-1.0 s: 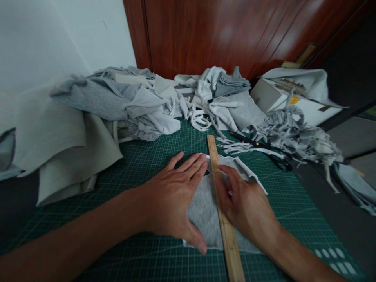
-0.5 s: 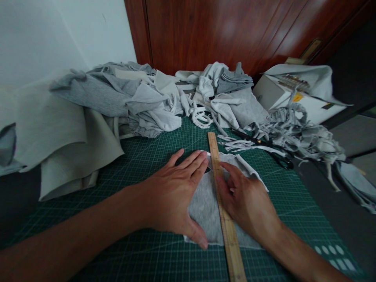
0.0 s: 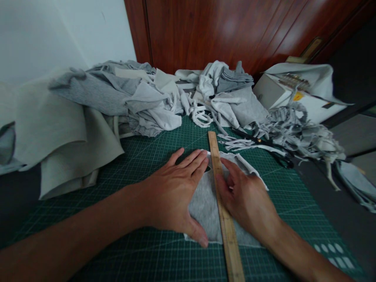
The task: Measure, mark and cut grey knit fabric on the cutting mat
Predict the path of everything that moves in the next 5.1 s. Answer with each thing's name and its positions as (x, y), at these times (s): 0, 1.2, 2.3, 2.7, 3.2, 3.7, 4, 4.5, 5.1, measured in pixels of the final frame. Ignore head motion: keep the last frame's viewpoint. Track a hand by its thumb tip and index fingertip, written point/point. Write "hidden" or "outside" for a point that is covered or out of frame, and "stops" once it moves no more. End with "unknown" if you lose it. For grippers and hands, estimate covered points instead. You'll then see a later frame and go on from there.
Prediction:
left hand: (213, 236)/(210, 160) (210, 237)/(212, 162) (212, 239)/(211, 160) (211, 238)/(210, 161) (211, 238)/(210, 160) (212, 239)/(211, 161) (213, 237)/(210, 161) (218, 215)/(211, 161) (230, 226)/(228, 158)
right hand: (219, 174)/(217, 159) (219, 172)/(215, 158) (219, 172)/(213, 158) (219, 172)/(212, 158) (218, 175)/(217, 159) (222, 180)/(216, 159) (219, 179)/(215, 159) (221, 184)/(215, 160) (220, 185)/(217, 169)

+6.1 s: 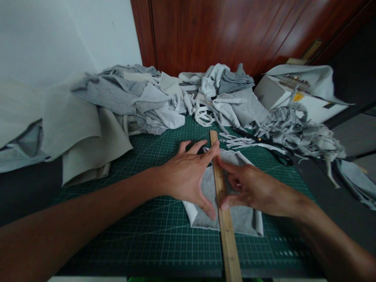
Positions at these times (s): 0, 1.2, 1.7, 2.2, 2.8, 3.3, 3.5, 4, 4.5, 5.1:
pink tailor's chalk: hidden hidden hidden (242, 179) (229, 166) (218, 166) (219, 165) (216, 165) (216, 165) (218, 160)
left hand: (218, 217)/(223, 149) (211, 223)/(222, 155) (210, 227)/(224, 157) (210, 225)/(222, 156) (210, 224)/(219, 157) (209, 224)/(221, 159) (210, 225)/(222, 158) (210, 226)/(224, 158) (210, 226)/(222, 157) (211, 224)/(226, 157)
right hand: (219, 204)/(215, 172) (218, 208)/(211, 167) (217, 207)/(213, 171) (231, 180)/(218, 168) (224, 167)/(228, 175) (214, 169)/(217, 166) (216, 169)/(217, 167) (219, 167)/(214, 169) (218, 168)/(212, 169) (222, 164)/(217, 160)

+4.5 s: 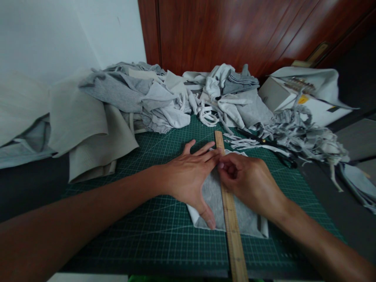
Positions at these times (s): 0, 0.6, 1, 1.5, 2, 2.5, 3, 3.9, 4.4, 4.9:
pink tailor's chalk: (222, 165) (225, 161) (227, 158) (221, 162) (220, 162) (219, 162) (219, 163) (218, 165) (225, 163) (225, 165)
left hand: (216, 226)/(228, 157) (217, 224)/(232, 158) (219, 226)/(227, 145) (219, 225)/(223, 139) (219, 223)/(222, 141) (219, 223)/(223, 147) (219, 223)/(223, 152) (217, 223)/(225, 155) (219, 222)/(228, 154) (218, 222)/(231, 158)
right hand: (224, 168)/(218, 170) (229, 164)/(223, 160) (230, 163)/(227, 158) (222, 165)/(219, 163) (220, 163)/(218, 163) (221, 163)/(218, 164) (222, 164)/(218, 166) (221, 168)/(214, 165) (226, 167)/(224, 162) (227, 168)/(223, 165)

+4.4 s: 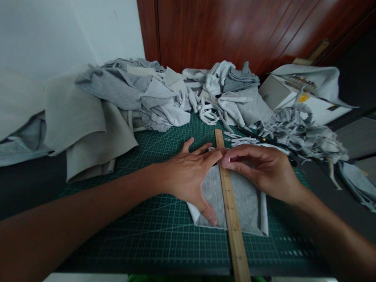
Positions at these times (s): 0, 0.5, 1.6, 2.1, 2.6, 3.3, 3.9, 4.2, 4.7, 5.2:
pink tailor's chalk: (226, 161) (225, 164) (221, 166) (221, 167) (222, 176) (225, 200) (227, 215) (228, 240) (239, 176) (242, 159)
right hand: (227, 165)/(224, 161) (228, 167)/(224, 163) (225, 169)/(217, 169) (225, 168)/(219, 175) (227, 177)/(221, 184) (231, 203)/(225, 213) (234, 217)/(223, 224) (237, 242)/(225, 252) (245, 180)/(240, 177) (244, 163)/(244, 155)

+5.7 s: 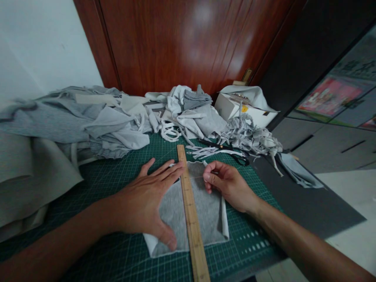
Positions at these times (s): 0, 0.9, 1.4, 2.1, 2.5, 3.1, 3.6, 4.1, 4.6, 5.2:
small grey knit fabric piece: (179, 206) (179, 206) (179, 206) (179, 206) (179, 206) (179, 206) (179, 206) (179, 206) (195, 190) (198, 191)
left hand: (175, 234)/(186, 168) (167, 208)/(170, 169) (170, 192)/(155, 193) (154, 184)/(139, 188) (155, 186)/(142, 188) (156, 186)/(142, 189) (201, 190)/(203, 188) (221, 218)/(223, 190) (235, 236)/(219, 192) (217, 201)/(221, 190)
right hand: (202, 173)/(207, 176) (219, 184)/(219, 177) (214, 169)/(214, 171) (203, 166)/(204, 159) (204, 197)/(210, 199) (215, 212)/(206, 174) (220, 216)/(203, 175) (223, 213)/(211, 182) (214, 198)/(210, 172) (216, 204)/(211, 169)

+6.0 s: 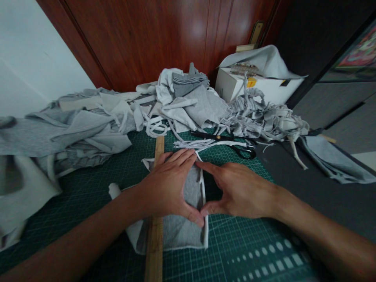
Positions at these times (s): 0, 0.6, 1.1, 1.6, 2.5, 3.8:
wooden ruler: (156, 219) (156, 219) (156, 219) (156, 219) (156, 219) (141, 243)
small grey knit fabric piece: (188, 196) (188, 197) (191, 193) (191, 203) (178, 192) (175, 205)
left hand: (204, 227)/(197, 156) (208, 235)/(199, 158) (205, 228)/(196, 159) (209, 226)/(204, 188) (208, 236)/(222, 229) (142, 229)/(150, 249)
right hand: (202, 213)/(197, 164) (189, 207)/(199, 166) (203, 211)/(201, 161) (211, 217)/(200, 167) (214, 213)/(202, 163) (213, 230)/(203, 164)

